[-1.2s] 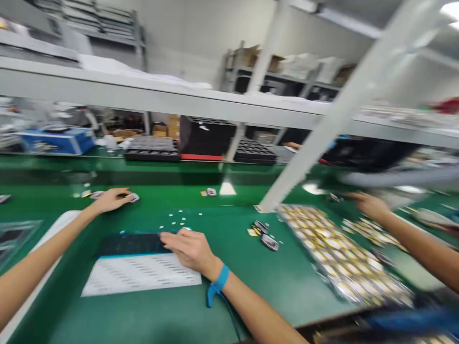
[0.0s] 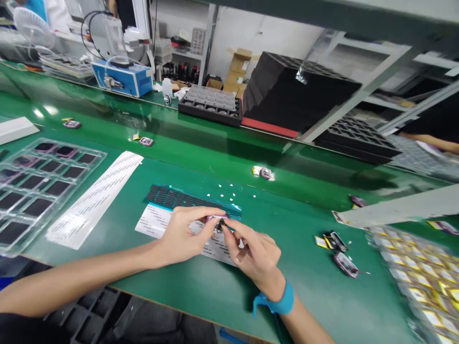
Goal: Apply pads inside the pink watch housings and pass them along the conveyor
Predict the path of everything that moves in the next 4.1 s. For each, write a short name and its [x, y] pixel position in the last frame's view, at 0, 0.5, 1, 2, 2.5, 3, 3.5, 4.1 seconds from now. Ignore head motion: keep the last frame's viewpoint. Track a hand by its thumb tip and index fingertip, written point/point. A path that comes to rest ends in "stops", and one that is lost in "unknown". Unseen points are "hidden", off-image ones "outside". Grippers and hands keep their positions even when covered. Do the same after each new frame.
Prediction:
pink watch housing with battery: [217, 224] [216, 220] [214, 225] [214, 226] [214, 222] [213, 221] [210, 222] [222, 234]
metal tweezers: hidden hidden [240, 229] [242, 234] [234, 235] [233, 243] [222, 240] [270, 214]
left hand: [217, 218]/[227, 217] [219, 215]/[222, 214] [222, 221]/[220, 222] [221, 220]/[225, 222] [218, 220]/[220, 218] [218, 218]/[219, 216] [215, 219]/[217, 218] [227, 235]/[226, 227]
right hand: [227, 227]/[221, 218] [224, 224]/[225, 217] [232, 222]/[222, 220] [233, 219]/[224, 213] [238, 221]/[221, 213] [232, 226]/[220, 214] [235, 233]/[215, 209] [248, 208]/[234, 221]

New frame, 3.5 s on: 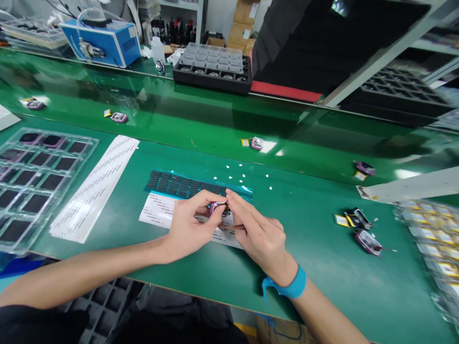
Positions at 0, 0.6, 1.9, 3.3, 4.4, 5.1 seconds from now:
pink watch housing with battery: [218, 209] [235, 222] [234, 229] [236, 219] [233, 217] [214, 180]
metal tweezers: [233, 227] [292, 199] [293, 231] [283, 215] [287, 198] [275, 263]
left hand: [224, 207]/[226, 204] [239, 223]/[237, 214] [233, 227]/[236, 230] [237, 226]/[246, 213] [226, 214]/[232, 216] [215, 177]/[214, 183]
right hand: [246, 218]/[223, 195] [265, 193]/[246, 208] [282, 223]/[265, 229] [257, 209]/[246, 218] [265, 193]/[256, 188] [247, 236]/[231, 230]

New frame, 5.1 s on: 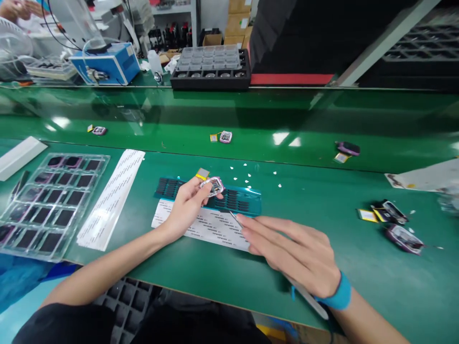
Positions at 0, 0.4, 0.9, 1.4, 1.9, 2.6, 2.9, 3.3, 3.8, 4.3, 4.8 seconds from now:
pink watch housing with battery: [214, 186] [219, 197] [218, 198] [218, 196] [219, 196] [194, 145] [183, 145] [168, 145] stops
pink watch housing with battery: [226, 138] [226, 138] [226, 138] [226, 138] [226, 138] [226, 138] [226, 138] [219, 142] [230, 216] [219, 215] [222, 212]
metal tweezers: [280, 269] [265, 260] [262, 258] [263, 249] [268, 244] [271, 240] [260, 245] [254, 246] [247, 246] [241, 247] [259, 248]
left hand: [216, 183]/[216, 188] [225, 199]/[212, 203] [228, 203]/[213, 207] [231, 200]/[219, 192] [233, 201]/[219, 192] [191, 150]/[185, 136] [197, 136]/[196, 131] [214, 141]/[207, 138] [234, 207]/[225, 204] [226, 215]/[227, 213] [229, 212]/[229, 209]
right hand: [252, 240]/[233, 236] [246, 236]/[234, 232] [242, 236]/[230, 229] [245, 229]/[231, 216] [246, 227]/[232, 218] [251, 222]/[244, 215] [243, 231]/[236, 224] [252, 219]/[238, 210] [241, 217]/[236, 210] [245, 223]/[228, 217] [243, 223]/[233, 218]

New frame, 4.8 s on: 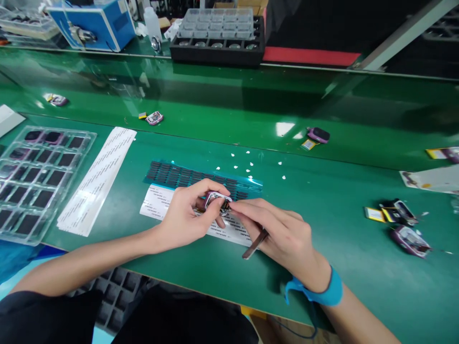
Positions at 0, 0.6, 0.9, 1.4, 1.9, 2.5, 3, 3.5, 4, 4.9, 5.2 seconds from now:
pink watch housing with battery: [217, 202] [217, 212] [221, 210] [220, 210] [218, 207] [219, 208] [219, 208] [220, 206] [218, 211] [220, 210] [227, 218]
metal tweezers: [256, 243] [255, 236] [260, 237] [264, 238] [283, 216] [267, 224] [268, 207] [251, 228] [236, 238] [260, 204] [291, 199]
left hand: [225, 201]/[226, 198] [226, 210]/[236, 212] [231, 206]/[232, 208] [232, 208]/[234, 209] [228, 204]/[233, 204] [229, 206]/[234, 204] [229, 205]/[232, 203] [227, 204]/[228, 197] [223, 210]/[225, 207] [227, 212]/[226, 207] [236, 219]/[237, 218]
right hand: [240, 214]/[230, 208] [241, 207]/[237, 207] [238, 206]/[235, 205] [239, 205]/[233, 205] [258, 189]/[253, 188] [242, 200]/[235, 196] [270, 187]/[255, 170] [255, 204]/[234, 197] [244, 214]/[223, 196] [226, 206]/[228, 207] [266, 185]/[251, 214]

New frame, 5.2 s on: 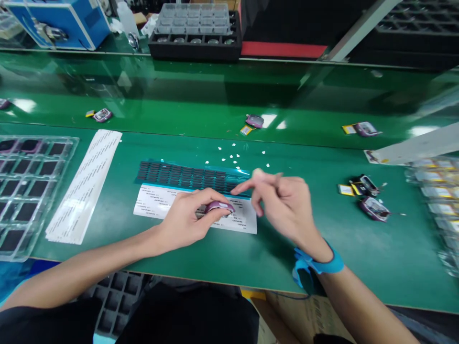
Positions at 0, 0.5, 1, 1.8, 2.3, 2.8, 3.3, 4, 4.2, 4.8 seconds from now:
pink watch housing with battery: [219, 208] [226, 215] [227, 215] [214, 189] [222, 198] [221, 198] [220, 198] [227, 200] [226, 202] [228, 204]
metal tweezers: [273, 183] [287, 217] [288, 222] [299, 176] [265, 181] [264, 182] [266, 184] [270, 176] [273, 177] [272, 181]
left hand: [227, 208]/[228, 208] [226, 217]/[233, 216] [227, 215]/[234, 217] [217, 195]/[222, 182] [225, 210]/[232, 188] [227, 210]/[232, 188] [223, 204]/[231, 187] [220, 195]/[229, 196] stops
right hand: [250, 173]/[241, 202] [281, 203]/[260, 217] [270, 214]/[257, 220] [264, 171]/[254, 185] [246, 177]/[236, 191] [244, 176]/[234, 191] [241, 181]/[229, 193] [250, 179]/[246, 191] [252, 178]/[245, 189] [254, 179]/[242, 180]

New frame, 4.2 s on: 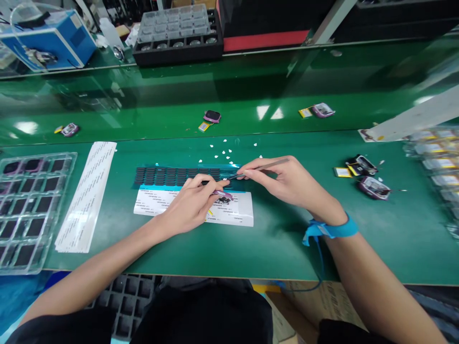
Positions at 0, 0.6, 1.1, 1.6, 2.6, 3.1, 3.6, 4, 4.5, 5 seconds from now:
pink watch housing with battery: [222, 198] [224, 199] [182, 160] [189, 175] [193, 177] [194, 179] [194, 181] [190, 168] [154, 144] [123, 123]
pink watch housing with battery: [212, 117] [212, 117] [212, 117] [212, 117] [212, 117] [212, 117] [212, 117] [212, 117] [212, 117] [192, 133]
metal tweezers: [263, 167] [262, 172] [271, 188] [247, 229] [258, 227] [260, 219] [259, 224] [264, 211] [253, 209] [253, 206]
left hand: [216, 195]/[224, 194] [216, 195]/[225, 192] [189, 163]/[192, 167] [206, 175]/[192, 179] [208, 182]/[200, 172] [208, 182]/[199, 175] [210, 183]/[200, 178] [201, 169]/[191, 160] [165, 126]/[173, 116] [191, 133]/[190, 131]
right hand: [243, 171]/[239, 182] [245, 171]/[234, 174] [252, 177]/[244, 166] [232, 213]/[211, 215] [234, 206]/[221, 207] [236, 203]/[218, 202] [233, 206]/[220, 208] [243, 193]/[226, 186] [239, 196]/[225, 193] [235, 195]/[224, 190]

